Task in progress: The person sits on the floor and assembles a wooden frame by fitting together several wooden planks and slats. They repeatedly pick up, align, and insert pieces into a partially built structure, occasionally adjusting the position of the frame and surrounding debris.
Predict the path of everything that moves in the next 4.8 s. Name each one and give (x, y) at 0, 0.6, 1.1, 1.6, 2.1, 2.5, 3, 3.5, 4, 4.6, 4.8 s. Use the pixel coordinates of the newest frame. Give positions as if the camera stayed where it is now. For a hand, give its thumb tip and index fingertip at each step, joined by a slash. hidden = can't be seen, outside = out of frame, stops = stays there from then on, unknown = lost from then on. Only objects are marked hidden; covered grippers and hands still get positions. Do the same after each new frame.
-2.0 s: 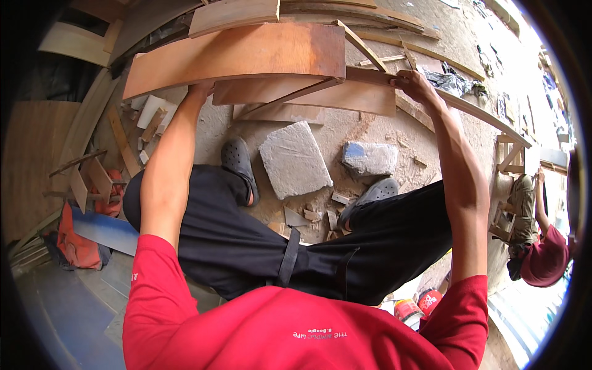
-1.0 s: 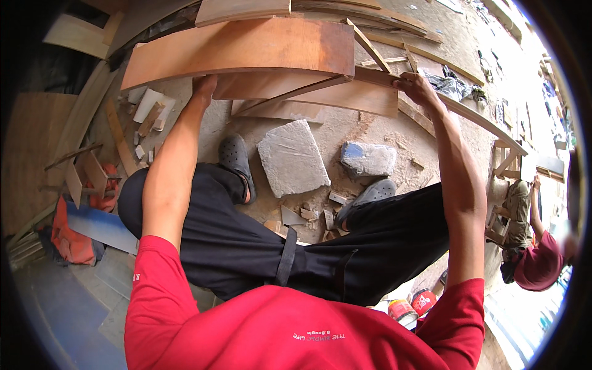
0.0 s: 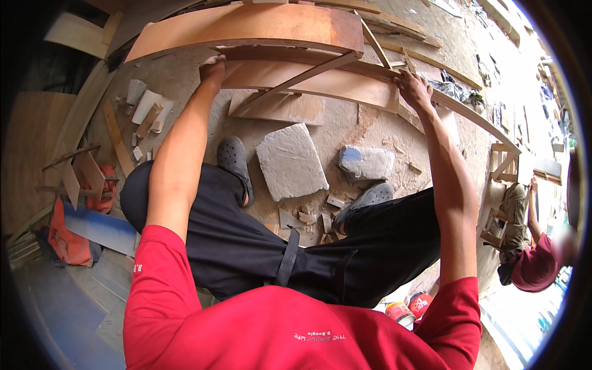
wooden frame assembly: (280, 57) (277, 51) (280, 46) (281, 45) (276, 55) (273, 67) (275, 79) (276, 75) (265, 77) (269, 60) (277, 52)
long thin wooden strips: (388, 74) (381, 69) (382, 64) (382, 63) (380, 66) (385, 72) (384, 65) (387, 64) (378, 65) (385, 61) (396, 53)
left hand: (224, 55)/(223, 56) (223, 52)/(221, 54) (230, 46)/(228, 49) (230, 45)/(229, 51) (225, 59)/(225, 63) (224, 74)/(222, 76) (224, 83)/(223, 85) (224, 78)/(221, 75) (215, 83)/(213, 84) (220, 70)/(222, 76) (228, 63)/(229, 67)
right hand: (396, 80)/(401, 72) (391, 74)/(401, 83) (395, 69)/(399, 76) (392, 67)/(399, 72) (391, 70)/(395, 77) (392, 73)/(394, 78) (392, 66)/(396, 75) (392, 66)/(396, 72) (385, 63)/(386, 72) (392, 63)/(398, 67) (406, 55)/(411, 62)

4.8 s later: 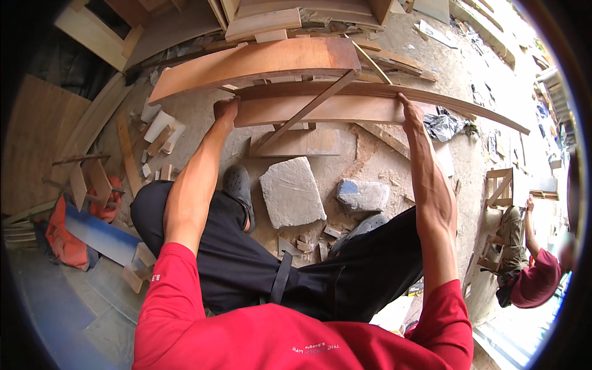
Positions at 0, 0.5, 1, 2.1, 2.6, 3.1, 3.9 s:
wooden frame assembly: (282, 90) (300, 67) (301, 94) (295, 114) (300, 102) (283, 90) (272, 107)
long thin wooden strips: (388, 91) (415, 84) (417, 122) (408, 132) (416, 124) (401, 109) (390, 116)
left hand: (238, 96)/(238, 101) (237, 63)/(234, 67) (243, 93)/(242, 96) (246, 115)/(244, 120) (249, 105)/(247, 108) (230, 93)/(230, 96) (228, 106)/(225, 107)
right hand: (398, 92)/(403, 98) (434, 101)/(434, 96) (425, 129)/(423, 124) (415, 131)/(413, 133) (424, 125)/(423, 132) (404, 110)/(404, 115) (385, 116)/(386, 122)

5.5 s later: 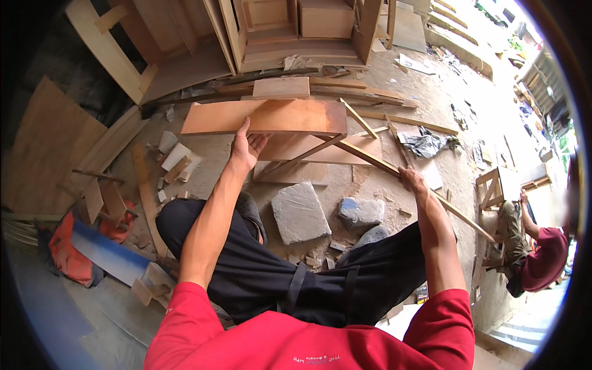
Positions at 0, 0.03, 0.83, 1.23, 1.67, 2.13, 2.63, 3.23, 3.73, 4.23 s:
wooden frame assembly: (285, 132) (285, 132) (289, 128) (257, 124) (222, 124) (222, 104) (159, 108) (126, 84) (150, 67) (193, 56)
long thin wooden strips: (402, 174) (405, 178) (401, 171) (391, 130) (352, 125) (360, 141) stops
left hand: (248, 118)/(256, 126) (249, 118)/(257, 125) (257, 106)/(256, 109) (225, 102)/(225, 102) (196, 98)/(203, 98) (229, 75)/(235, 91) (109, 92)/(142, 92) (97, 74)/(118, 75) (120, 57)/(133, 60) (164, 25)/(167, 51)
right hand: (402, 180)/(401, 174) (405, 183)/(404, 177) (433, 200)/(433, 201) (418, 156)/(417, 152) (327, 106)/(326, 96) (267, 58)/(264, 24) (152, 27)/(153, 13) (123, 25)/(140, 9) (140, 23)/(147, 13) (158, 39)/(169, 24)

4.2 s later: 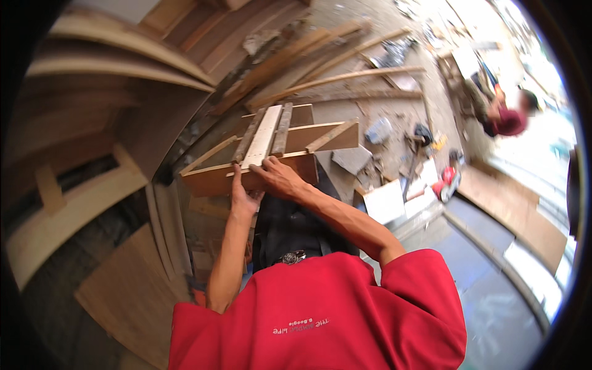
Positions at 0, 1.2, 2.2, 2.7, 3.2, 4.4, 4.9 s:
wooden frame assembly: (264, 153) (305, 152) (327, 138) (325, 140) (324, 140) (320, 140) (314, 134)
left hand: (236, 166)/(252, 172) (310, 151)/(296, 155) (318, 117)/(306, 117) (311, 111)/(292, 111) (322, 97)/(298, 89) (323, 122)/(302, 126) (295, 117)/(291, 115)
right hand: (266, 183)/(254, 166) (376, 176)/(378, 168) (381, 146)/(378, 138) (381, 155)/(376, 145) (379, 157)/(378, 150) (374, 155)/(373, 147) (376, 145)/(375, 136)

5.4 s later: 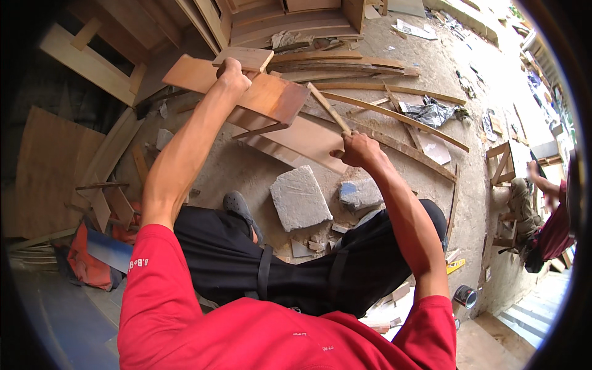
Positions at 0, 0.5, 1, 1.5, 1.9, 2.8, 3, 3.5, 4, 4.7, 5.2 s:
wooden frame assembly: (259, 106) (280, 111) (278, 110) (279, 113) (280, 114) (290, 102) stops
left hand: (232, 61)/(237, 58) (260, 65)/(267, 67) (239, 81)/(249, 95) (244, 112)/(246, 129) (221, 122)/(235, 125) (326, 154)/(324, 158) (335, 164)/(334, 165) (367, 178)/(364, 177) (399, 219)/(396, 213) (374, 217)/(371, 212) (375, 232)/(375, 224)
right hand: (333, 155)/(346, 140) (326, 144)/(340, 121) (316, 109)/(320, 115) (320, 113)/(324, 119) (321, 112)/(325, 119) (402, 198)/(405, 202) (407, 218)/(411, 222) (382, 227)/(388, 225) (437, 271)/(439, 275) (389, 299)/(387, 296) (367, 296)/(372, 295)

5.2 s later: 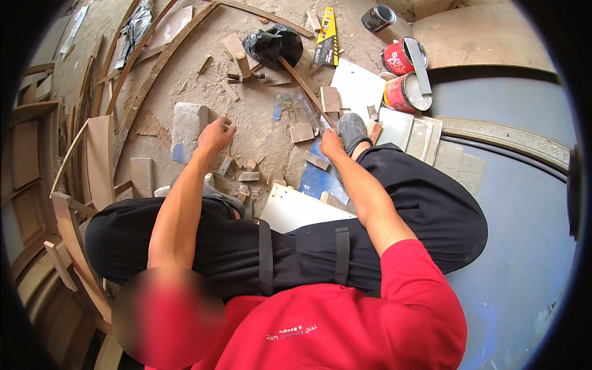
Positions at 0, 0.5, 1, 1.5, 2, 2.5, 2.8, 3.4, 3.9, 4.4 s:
short dark wooden slat: (313, 117) (308, 131) (301, 129) (301, 129) (301, 129) (301, 129) (301, 129) hidden hidden hidden
left hand: (235, 127)/(228, 124) (233, 132)/(225, 129) (234, 133)/(227, 128) (253, 117)/(245, 109) (215, 153)/(209, 150) (223, 145)/(216, 139) (229, 134)/(224, 125) (193, 164)/(187, 159) (168, 228)/(163, 226) (212, 280)/(210, 280)
right hand: (326, 142)/(327, 134) (310, 133)/(313, 127) (320, 115)/(323, 113) (342, 115)/(343, 115) (304, 120)/(310, 115) (305, 129)/(314, 118) (309, 129)/(316, 116) (193, 120)/(194, 107) (145, 212)/(140, 205) (179, 272)/(171, 270)

